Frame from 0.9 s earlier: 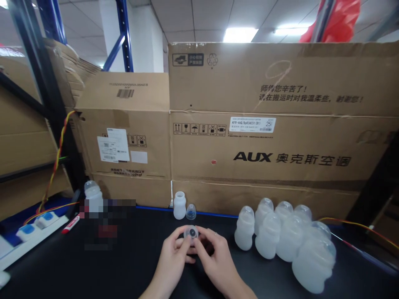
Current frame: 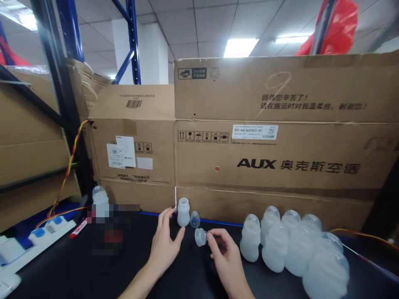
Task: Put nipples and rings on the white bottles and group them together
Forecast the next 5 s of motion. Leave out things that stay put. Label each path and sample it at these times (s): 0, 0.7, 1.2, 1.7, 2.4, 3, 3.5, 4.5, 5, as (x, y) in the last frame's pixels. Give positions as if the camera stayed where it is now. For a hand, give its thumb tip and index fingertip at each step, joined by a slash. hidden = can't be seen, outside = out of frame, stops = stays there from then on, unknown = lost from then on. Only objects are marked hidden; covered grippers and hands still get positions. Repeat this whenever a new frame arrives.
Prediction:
white plastic baby bottle: (183, 213) (192, 226) (205, 254) (204, 256) (203, 257) (204, 256) (198, 242) (195, 234) (197, 237)
translucent nipple with ring: (201, 237) (207, 230) (204, 234) (203, 239) (204, 239) (212, 235) (213, 234) (203, 215) (206, 220)
clear dome cap: (195, 219) (195, 219) (195, 219) (195, 219) (195, 219) (195, 219) (195, 219) (214, 208) (203, 211)
left hand: (182, 228)/(178, 212) (191, 235)/(191, 225) (204, 274)/(205, 246) (206, 283)/(207, 254) (207, 289)/(205, 256) (204, 286)/(208, 258) (189, 248)/(194, 231) (195, 249)/(195, 237) (198, 257)/(201, 239)
right hand: (208, 234)/(206, 236) (215, 225)/(213, 225) (201, 227)/(195, 227) (204, 236)/(200, 233) (205, 257)/(197, 217) (210, 245)/(202, 220) (207, 220)/(210, 220) (219, 210)/(218, 201) (207, 213)/(204, 202)

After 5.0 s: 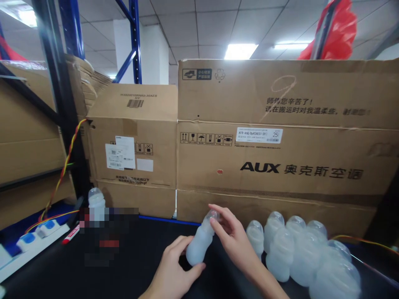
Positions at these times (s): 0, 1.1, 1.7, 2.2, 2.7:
white plastic baby bottle: (199, 244) (200, 255) (201, 251) (214, 248) (238, 232)
translucent nipple with ring: (208, 225) (201, 242) (203, 236) (214, 233) (239, 219)
clear dome cap: (212, 218) (201, 236) (204, 230) (215, 226) (241, 213)
left hand: (200, 265)/(203, 245) (203, 270)/(204, 257) (205, 265)/(205, 257) (205, 277)/(205, 250) (206, 276)/(205, 258)
right hand: (211, 218)/(207, 207) (205, 242)/(194, 229) (199, 235)/(197, 220) (215, 236)/(210, 218) (243, 219)/(239, 205)

